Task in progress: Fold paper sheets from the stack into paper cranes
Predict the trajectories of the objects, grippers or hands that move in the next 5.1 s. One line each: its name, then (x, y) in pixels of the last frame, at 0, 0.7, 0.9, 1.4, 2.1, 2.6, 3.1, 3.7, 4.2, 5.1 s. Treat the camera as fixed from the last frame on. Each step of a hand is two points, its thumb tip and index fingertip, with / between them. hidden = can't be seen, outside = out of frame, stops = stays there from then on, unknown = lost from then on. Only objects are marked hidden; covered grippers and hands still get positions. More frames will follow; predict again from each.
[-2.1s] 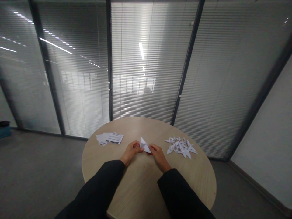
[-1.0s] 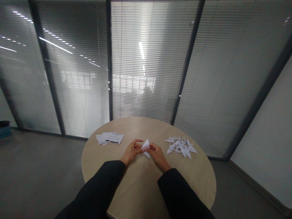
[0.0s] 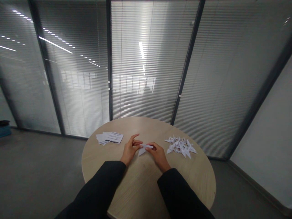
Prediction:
left hand: (143, 146)/(139, 135) (142, 144)/(139, 135) (142, 145)/(140, 136) (143, 146)/(142, 145) (142, 145)/(142, 143) (142, 144)/(142, 146) (139, 141)/(142, 146) (142, 143)/(144, 142) (141, 143)/(142, 144) (140, 144)/(141, 145)
right hand: (146, 147)/(147, 146) (145, 148)/(145, 148) (145, 148)/(144, 148) (145, 149)/(145, 148) (145, 148)/(144, 149) (144, 150)/(145, 151) (144, 150)/(145, 152) (147, 146)/(146, 147) (147, 147)/(146, 148) (149, 145)/(148, 143)

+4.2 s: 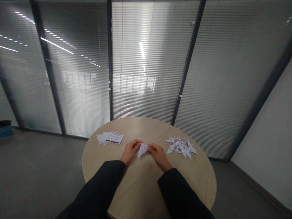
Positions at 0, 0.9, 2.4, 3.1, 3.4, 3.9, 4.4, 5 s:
left hand: (141, 143)/(143, 144) (140, 144)/(141, 145) (141, 143)/(144, 146) (141, 142)/(144, 145) (141, 143)/(144, 146) (142, 146)/(142, 144) (140, 148)/(141, 145) (145, 148)/(145, 144)
right hand: (147, 147)/(146, 148) (149, 145)/(148, 143) (147, 147)/(146, 146) (148, 146)/(148, 146) (148, 146)/(148, 146) (151, 147)/(148, 145) (145, 154)/(148, 141) (148, 146)/(152, 145)

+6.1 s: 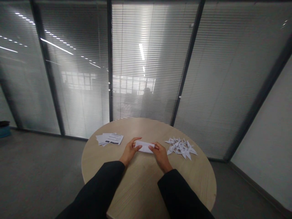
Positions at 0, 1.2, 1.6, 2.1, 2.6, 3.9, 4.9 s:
white paper square printed on one side: (145, 147) (145, 148) (146, 154) (146, 150) (143, 151) (139, 157) (139, 156)
left hand: (142, 146)/(141, 139) (142, 146)/(143, 142) (145, 152)/(145, 146) (143, 151)/(141, 141) (141, 144)/(140, 145) stops
right hand: (149, 146)/(150, 146) (151, 144)/(150, 145) (147, 149)/(147, 150) (149, 147)/(149, 148) (146, 151)/(146, 152) (142, 159)/(144, 160) (143, 158)/(145, 159)

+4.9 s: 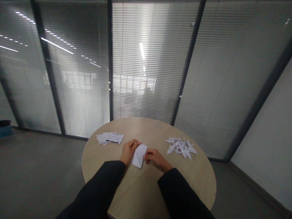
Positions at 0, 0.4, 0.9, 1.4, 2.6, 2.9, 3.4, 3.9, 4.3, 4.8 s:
white paper square printed on one side: (139, 156) (143, 150) (143, 149) (143, 148) stops
left hand: (140, 143)/(140, 145) (141, 143)/(141, 146) (141, 144)/(139, 148) (141, 143)/(139, 147) (141, 144)/(140, 148) (141, 144)/(138, 149) (141, 142)/(135, 152) (139, 141)/(139, 143) (139, 143)/(139, 146) (139, 143)/(139, 146)
right hand: (143, 157)/(145, 159) (145, 153)/(147, 155) (146, 151)/(148, 153) (146, 150)/(148, 154) (147, 149)/(149, 152) (147, 148)/(149, 151) (148, 148)/(150, 151) (147, 149)/(149, 152) (146, 149)/(147, 150) (146, 149)/(146, 152)

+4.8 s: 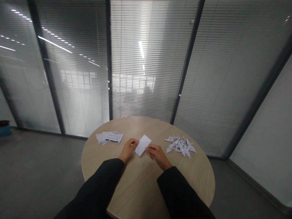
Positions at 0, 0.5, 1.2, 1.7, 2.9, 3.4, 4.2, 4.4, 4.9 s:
white paper square printed on one side: (143, 145) (144, 146) (144, 145) (143, 143) (144, 147) (143, 147) (143, 149) (144, 149) (145, 152)
left hand: (139, 142)/(138, 145) (142, 145)/(142, 141) (144, 146)/(144, 141) (141, 143)/(142, 143) (139, 143)/(140, 141) (142, 144)/(140, 139) (144, 151)/(143, 137) stops
right hand: (146, 148)/(146, 151) (146, 147)/(146, 149) (147, 146)/(147, 149) (149, 145)/(150, 147) (151, 146)/(147, 144) (152, 146)/(146, 145) (145, 147)/(145, 147) stops

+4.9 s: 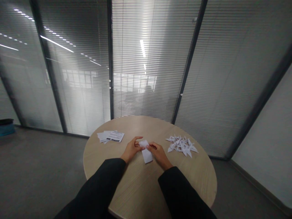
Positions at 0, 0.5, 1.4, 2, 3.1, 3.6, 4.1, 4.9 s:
white paper square printed on one side: (146, 151) (147, 152) (148, 154) (149, 155) (145, 151) (144, 149) (143, 151) (135, 143)
left hand: (145, 148)/(143, 138) (145, 145)/(143, 143) (146, 147)/(145, 144) (147, 149)/(146, 146) (143, 144)/(142, 142) (143, 142)/(141, 141) (145, 146)/(142, 140) (136, 137)/(132, 135)
right hand: (147, 146)/(146, 146) (147, 145)/(148, 148) (150, 144)/(149, 147) (150, 144)/(150, 148) (147, 146)/(148, 150) (147, 147)/(146, 150) (145, 148)/(146, 151) (144, 152)/(144, 155)

